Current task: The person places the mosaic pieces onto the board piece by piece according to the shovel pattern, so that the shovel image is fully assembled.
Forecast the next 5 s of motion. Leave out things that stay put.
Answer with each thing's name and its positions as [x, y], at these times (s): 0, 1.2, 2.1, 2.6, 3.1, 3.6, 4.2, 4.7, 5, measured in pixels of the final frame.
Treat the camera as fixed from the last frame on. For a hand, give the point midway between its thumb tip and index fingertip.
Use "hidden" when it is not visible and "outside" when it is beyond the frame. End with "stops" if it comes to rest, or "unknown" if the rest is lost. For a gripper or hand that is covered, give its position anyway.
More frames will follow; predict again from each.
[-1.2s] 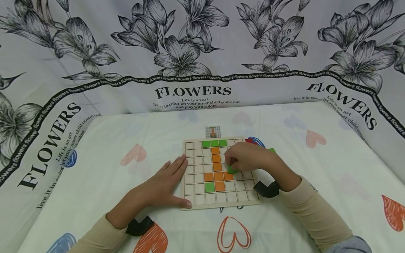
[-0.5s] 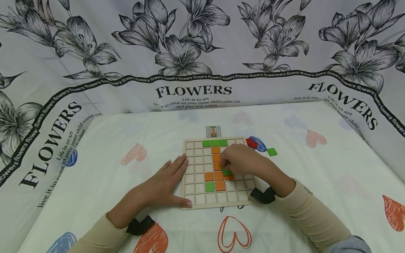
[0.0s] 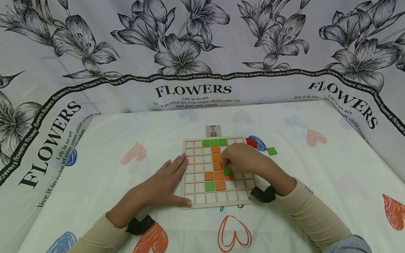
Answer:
green square tile: [228, 171] [230, 180] hidden hidden [232, 185] stops
green square tile: [272, 151] [272, 151] [272, 151] [272, 151] hidden hidden hidden [264, 153] [259, 155]
right hand: [223, 170] [226, 178] [221, 181] [221, 187] [254, 153] [268, 150] [269, 152] [261, 152] [256, 153]

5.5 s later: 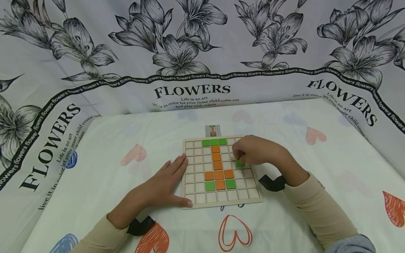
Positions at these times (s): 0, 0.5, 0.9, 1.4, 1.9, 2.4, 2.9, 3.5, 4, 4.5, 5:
green square tile: [240, 164] [224, 175] [220, 177] [220, 178] [220, 178] [220, 182] [220, 184] [220, 191] [219, 198] [221, 197] [222, 196]
right hand: [236, 162] [218, 175] [214, 178] [214, 178] [213, 178] [212, 181] [215, 182] [216, 190] [215, 195] [215, 198] [234, 156]

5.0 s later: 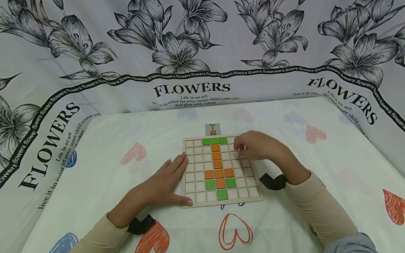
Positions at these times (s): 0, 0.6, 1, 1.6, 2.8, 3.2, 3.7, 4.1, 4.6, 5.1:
red quarter-circle tile: [250, 139] [250, 139] [250, 138] [250, 139] [219, 172] [213, 181] [210, 184] [211, 185] [211, 190] [212, 195]
right hand: [234, 155] [247, 142] [246, 142] [248, 143] [214, 175] [206, 186] [203, 192] [204, 196] [204, 202] [218, 189]

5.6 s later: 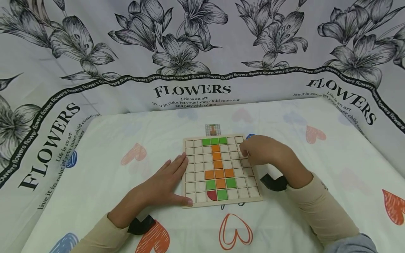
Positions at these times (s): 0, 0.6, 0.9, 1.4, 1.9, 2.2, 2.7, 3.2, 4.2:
red quarter-circle tile: [259, 149] [257, 148] [257, 147] [254, 143] [251, 145] [247, 150] [231, 170] [227, 178] hidden
right hand: [244, 160] [255, 150] [251, 141] [252, 148] [250, 151] [244, 157] [227, 177] [223, 181] unknown

